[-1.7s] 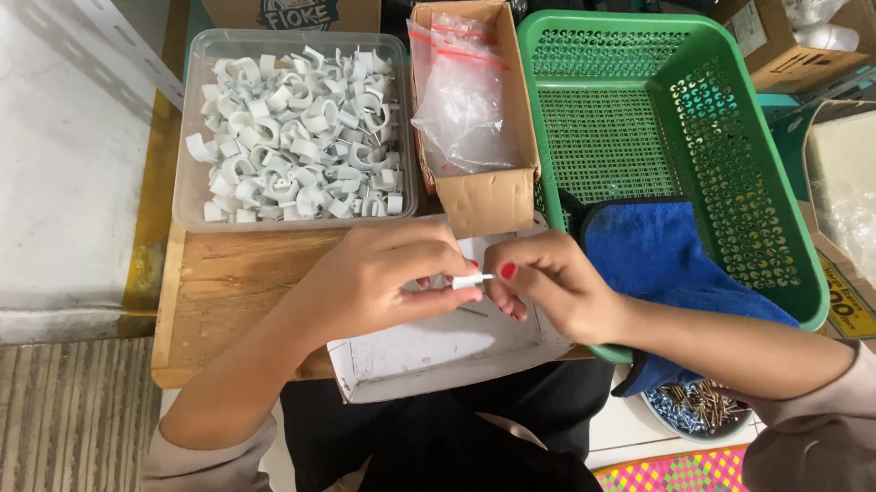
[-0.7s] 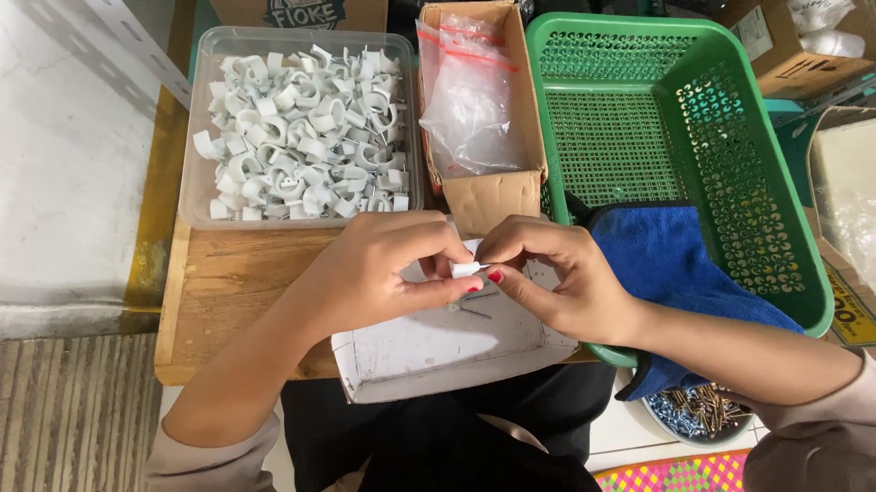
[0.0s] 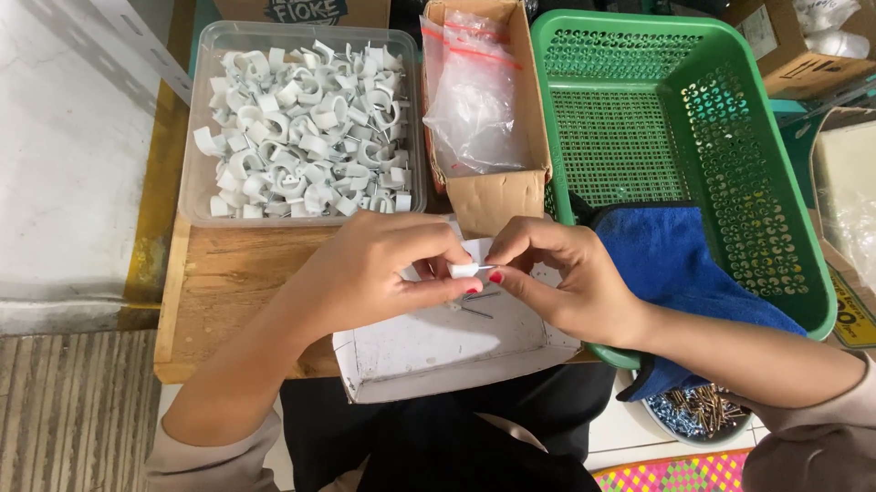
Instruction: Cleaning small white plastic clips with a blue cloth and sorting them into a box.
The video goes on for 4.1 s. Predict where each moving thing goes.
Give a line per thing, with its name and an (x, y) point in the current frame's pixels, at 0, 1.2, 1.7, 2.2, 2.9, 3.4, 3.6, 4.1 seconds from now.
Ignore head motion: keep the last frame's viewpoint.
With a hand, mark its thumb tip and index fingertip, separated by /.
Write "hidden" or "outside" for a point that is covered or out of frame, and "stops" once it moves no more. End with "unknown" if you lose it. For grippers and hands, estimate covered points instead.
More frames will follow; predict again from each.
white plastic clip: (464, 271) (440, 283) (420, 284) (420, 284) (420, 284) hidden hidden hidden
small steel nail: (486, 268) (471, 296) hidden hidden hidden hidden hidden hidden
left hand: (469, 281)/(455, 275) (433, 286)/(437, 282) (409, 246)/(427, 234) (213, 113)/(255, 89) (326, 147)/(331, 112) (464, 269)/(442, 275) (458, 283)/(446, 278) (464, 279)/(438, 285)
right hand: (487, 270)/(490, 274) (499, 297)/(501, 298) (477, 300)/(470, 300) (346, 208)/(337, 206) (359, 165)/(348, 168) (465, 260)/(477, 260) (488, 268)/(489, 274) (479, 262)/(485, 282)

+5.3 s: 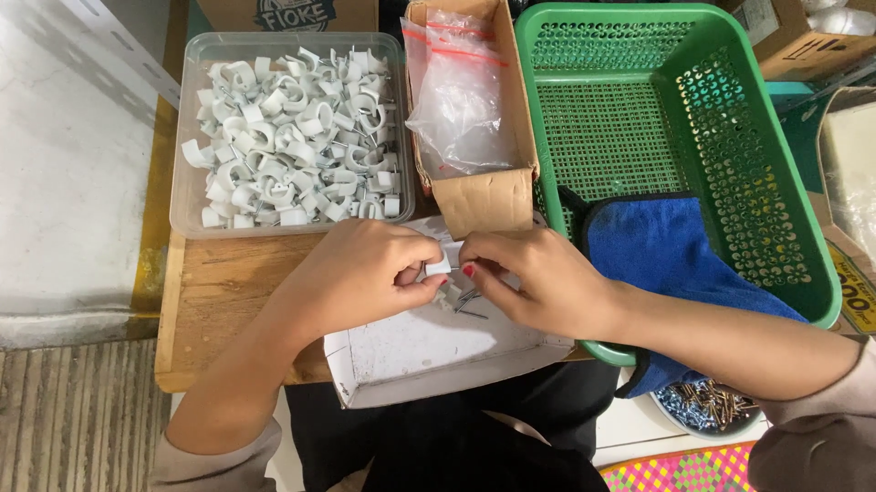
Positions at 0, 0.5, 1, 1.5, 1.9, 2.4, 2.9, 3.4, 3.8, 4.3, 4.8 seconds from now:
white plastic clip: (438, 265) (436, 272) (423, 288) (419, 286) (415, 281) (412, 284) stops
small steel nail: (456, 268) (455, 274) (463, 301) hidden hidden hidden hidden hidden hidden hidden hidden
left hand: (433, 281)/(416, 283) (432, 285)/(419, 286) (412, 298)/(408, 301) (413, 296)/(404, 294) (420, 299)/(412, 283) (424, 276)/(437, 259) (407, 240)/(423, 234) (376, 205)/(385, 188) (309, 177)/(325, 110) (310, 173)/(289, 99) (345, 165)/(304, 66)
right hand: (474, 267)/(467, 268) (470, 270)/(463, 273) (484, 301)/(487, 297) (481, 285)/(479, 284) (473, 273)/(463, 274) (477, 270)/(463, 273) (483, 286)/(449, 298) (483, 276)/(450, 284) (456, 222)/(416, 212) (357, 126)/(310, 125) (348, 136)/(323, 112)

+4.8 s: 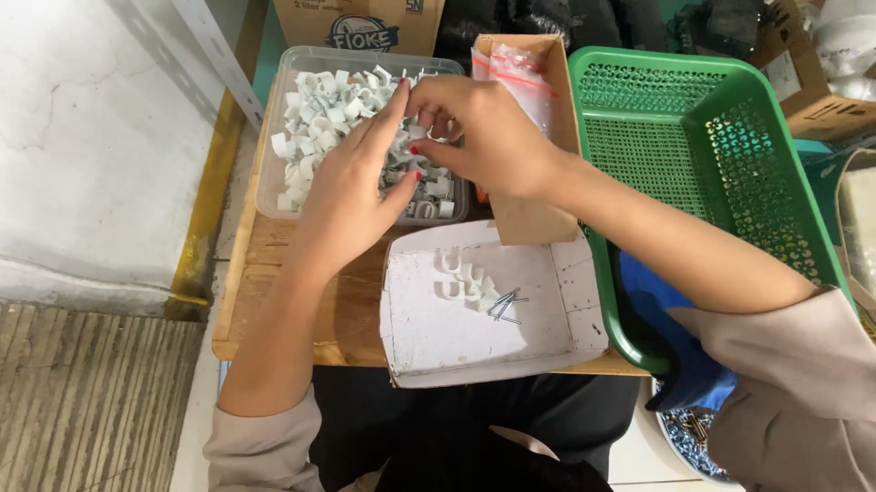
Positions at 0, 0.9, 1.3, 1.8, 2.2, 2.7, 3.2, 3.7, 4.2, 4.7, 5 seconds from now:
white plastic clip: hidden (530, 252) (530, 268) (518, 258) (517, 257) (515, 255) stops
small steel nail: hidden hidden (544, 282) (536, 270) (535, 270) (535, 268) stops
left hand: (416, 169)/(403, 81) (526, 269)/(538, 260) (529, 275)/(529, 274) (516, 270)/(516, 269) (512, 268)/(511, 269) (509, 266)/(507, 269) (505, 264)/(503, 267) stops
right hand: (425, 144)/(411, 121) (532, 277)/(525, 296) (540, 278)/(550, 301) (549, 263)/(537, 280) (535, 266)/(539, 277) (538, 267)/(528, 279) (529, 272)/(523, 268) (532, 267)/(526, 270) (535, 258)/(528, 270) (537, 252)/(527, 274) (526, 270)/(530, 272)

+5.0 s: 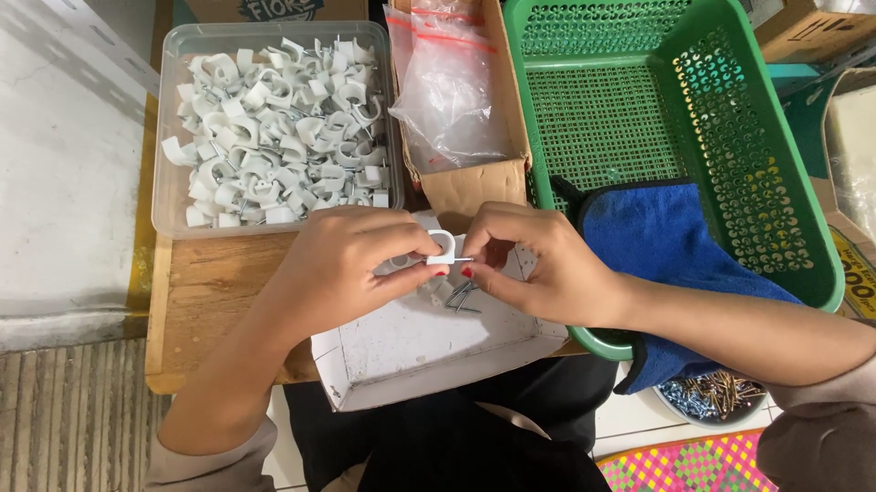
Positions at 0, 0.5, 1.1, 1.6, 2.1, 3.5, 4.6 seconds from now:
white plastic clip: (441, 249) (445, 252) (444, 257) (386, 244) (422, 291) hidden hidden
small steel nail: (464, 260) (461, 264) (462, 266) (474, 264) (461, 291) hidden hidden
left hand: (431, 261)/(427, 266) (435, 265)/(428, 268) (438, 269)/(428, 274) (378, 260)/(374, 269) (413, 304)/(401, 304) (259, 319)/(280, 328) (269, 320)/(297, 336)
right hand: (462, 265)/(465, 267) (462, 258)/(469, 272) (463, 267)/(474, 271) (492, 263)/(496, 278) (472, 289)/(487, 293) (621, 299)/(622, 280) (613, 305)/(614, 279)

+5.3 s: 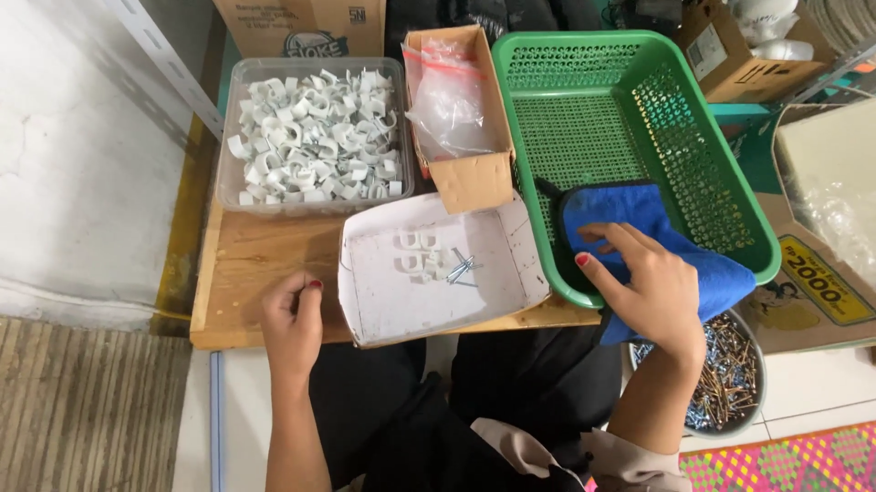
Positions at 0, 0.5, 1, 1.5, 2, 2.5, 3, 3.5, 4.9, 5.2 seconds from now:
blue cloth: (652, 239) (652, 239) (652, 239) (652, 239) (652, 239) (652, 239) (652, 239) (652, 239) (662, 220) (600, 247)
white plastic clip: hidden hidden hidden hidden hidden hidden hidden hidden (469, 203) (477, 222)
left hand: (315, 286)/(320, 306) (312, 287)/(314, 308) (314, 286)/(317, 310) (311, 273)/(315, 304) (313, 273)/(320, 302) (301, 284)/(314, 300) (444, 213)/(434, 228) (468, 219)/(464, 211) (467, 212)/(461, 223) (458, 223)/(478, 232)
right hand: (576, 256)/(581, 237) (579, 254)/(581, 238) (580, 254)/(582, 238) (581, 255)/(583, 237) (580, 261)/(583, 241) (590, 266)/(568, 253) (463, 258)/(422, 256) (451, 252)/(472, 261) (709, 174)/(709, 149) (648, 181)/(595, 175)

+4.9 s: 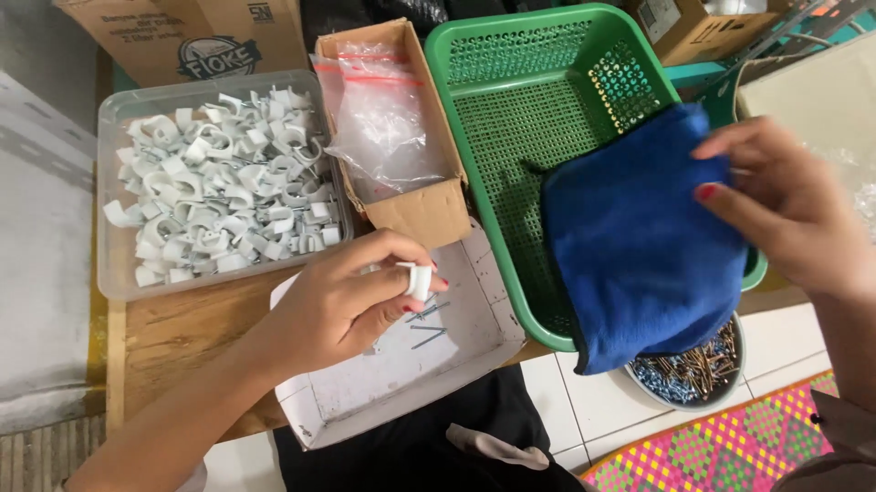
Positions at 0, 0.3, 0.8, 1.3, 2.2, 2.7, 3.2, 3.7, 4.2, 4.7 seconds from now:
blue cloth: (646, 239) (582, 297) (510, 315) (483, 312) (478, 303) (470, 302) (465, 296) stops
white plastic clip: (418, 280) (432, 294) (419, 278) (435, 293) (436, 299) (432, 293) (429, 284) (426, 277) stops
left hand: (416, 297)/(412, 303) (410, 298)/(436, 308) (411, 287)/(422, 296) (420, 295)/(425, 292) (439, 301)/(430, 298) (433, 294)/(420, 293) (433, 290)/(419, 291) (422, 280)/(419, 283) stops
right hand: (696, 188)/(694, 160) (632, 218)/(569, 220) (482, 270)/(454, 262) (467, 297)/(425, 248) (453, 279)/(431, 291) (449, 274)/(425, 288) (445, 264)/(420, 280) (442, 263)/(413, 269) (444, 252)/(414, 260) (443, 252)/(412, 259)

